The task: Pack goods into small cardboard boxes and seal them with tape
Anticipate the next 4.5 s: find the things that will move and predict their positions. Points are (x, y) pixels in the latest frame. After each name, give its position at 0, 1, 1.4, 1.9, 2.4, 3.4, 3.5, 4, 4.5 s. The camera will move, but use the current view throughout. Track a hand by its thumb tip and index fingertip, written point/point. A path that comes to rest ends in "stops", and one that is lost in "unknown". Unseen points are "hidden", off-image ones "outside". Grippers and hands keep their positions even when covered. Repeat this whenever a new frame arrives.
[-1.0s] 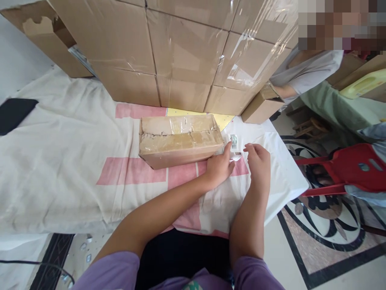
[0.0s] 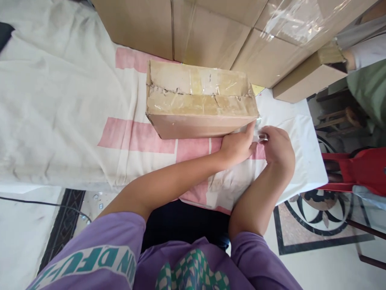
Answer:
left hand: (256, 142)/(254, 120) (257, 142)/(252, 119) (256, 141)/(252, 118) (257, 142)/(252, 119) (259, 141)/(252, 118) (256, 143)/(264, 125) (255, 144)/(264, 128) (256, 145)/(264, 142) (256, 145)/(263, 145)
right hand: (263, 131)/(262, 135) (265, 133)/(265, 136) (275, 134)/(271, 145) (266, 131)/(264, 145) (262, 136)/(259, 144) (268, 140)/(257, 150) (270, 140)/(259, 153) (268, 147)/(261, 157) (266, 146)/(260, 158)

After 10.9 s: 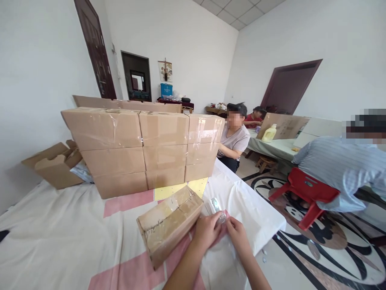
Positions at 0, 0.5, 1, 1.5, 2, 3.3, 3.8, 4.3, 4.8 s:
taped cardboard box: (169, 223) (169, 223) (169, 223) (169, 223) (169, 223) (169, 223) (167, 212) (170, 234) (167, 235)
left hand: (220, 225)/(224, 217) (221, 224)/(215, 205) (221, 224)/(214, 204) (223, 223)/(213, 203) (220, 224)/(212, 202) outside (138, 242)/(129, 237) (132, 234)/(126, 226) (134, 252)/(131, 259)
right hand: (225, 219)/(227, 229) (223, 222)/(226, 231) (224, 218)/(227, 228) (226, 215)/(229, 225) (221, 223)/(223, 232) (196, 197)/(194, 187) (185, 217)/(184, 198) (190, 202)/(180, 197) (181, 204)/(180, 207)

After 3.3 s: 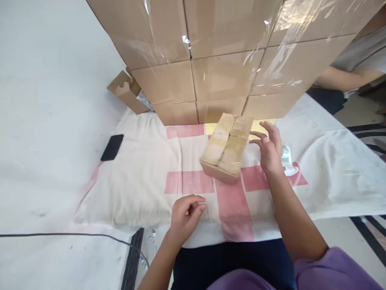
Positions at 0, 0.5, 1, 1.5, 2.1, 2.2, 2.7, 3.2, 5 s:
taped cardboard box: (226, 147) (223, 147) (226, 168) (223, 168) (221, 167) (221, 166) (219, 166) (218, 168) hidden
left hand: (202, 202)/(203, 202) (194, 165)/(186, 158) (189, 158)/(183, 150) (191, 172)/(190, 175) (189, 174)/(190, 175) (188, 173)/(189, 173) (184, 169)/(180, 157) (188, 167)/(182, 159) (119, 152)/(127, 147)
right hand: (264, 138)/(263, 124) (244, 157)/(245, 137) (253, 142)/(238, 135) (238, 142)/(234, 145) (234, 141)/(232, 143) (234, 141)/(232, 143) (234, 143)/(231, 144) (237, 145)/(233, 147) (193, 102)/(190, 87)

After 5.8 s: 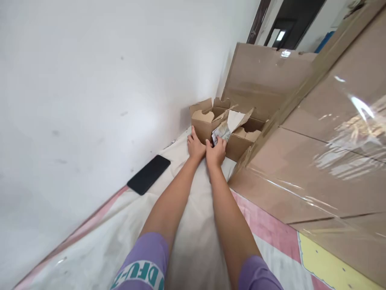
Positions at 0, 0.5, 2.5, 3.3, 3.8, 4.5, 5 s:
cardboard box with notched flaps: (208, 121) (180, 157) outside hidden hidden hidden hidden
white and brown snack packet: (221, 132) (216, 199) hidden hidden hidden hidden hidden
left hand: (209, 141)/(192, 127) (177, 204)/(149, 170) outside outside unknown
right hand: (211, 142)/(215, 137) (242, 222)/(237, 222) unknown

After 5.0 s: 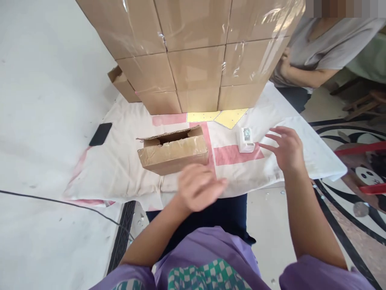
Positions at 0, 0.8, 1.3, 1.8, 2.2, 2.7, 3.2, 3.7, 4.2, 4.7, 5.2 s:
left hand: (219, 175)/(227, 168) (253, 150)/(248, 123) (253, 151)/(246, 123) (255, 152)/(245, 123) (254, 152)/(245, 124) (251, 148)/(246, 127) (252, 145)/(246, 126) (250, 145)/(247, 126) (249, 144)/(246, 126) (249, 141)/(244, 124) (248, 169)/(243, 164)
right hand: (277, 135)/(276, 130) (253, 136)/(257, 143) (248, 139)/(254, 143) (257, 146)/(259, 152) (251, 150)/(252, 156) (251, 148)/(253, 157) (249, 148)/(251, 156) (249, 149)/(250, 156) (249, 150)/(252, 157) (246, 155)/(247, 161) (242, 171)/(241, 171)

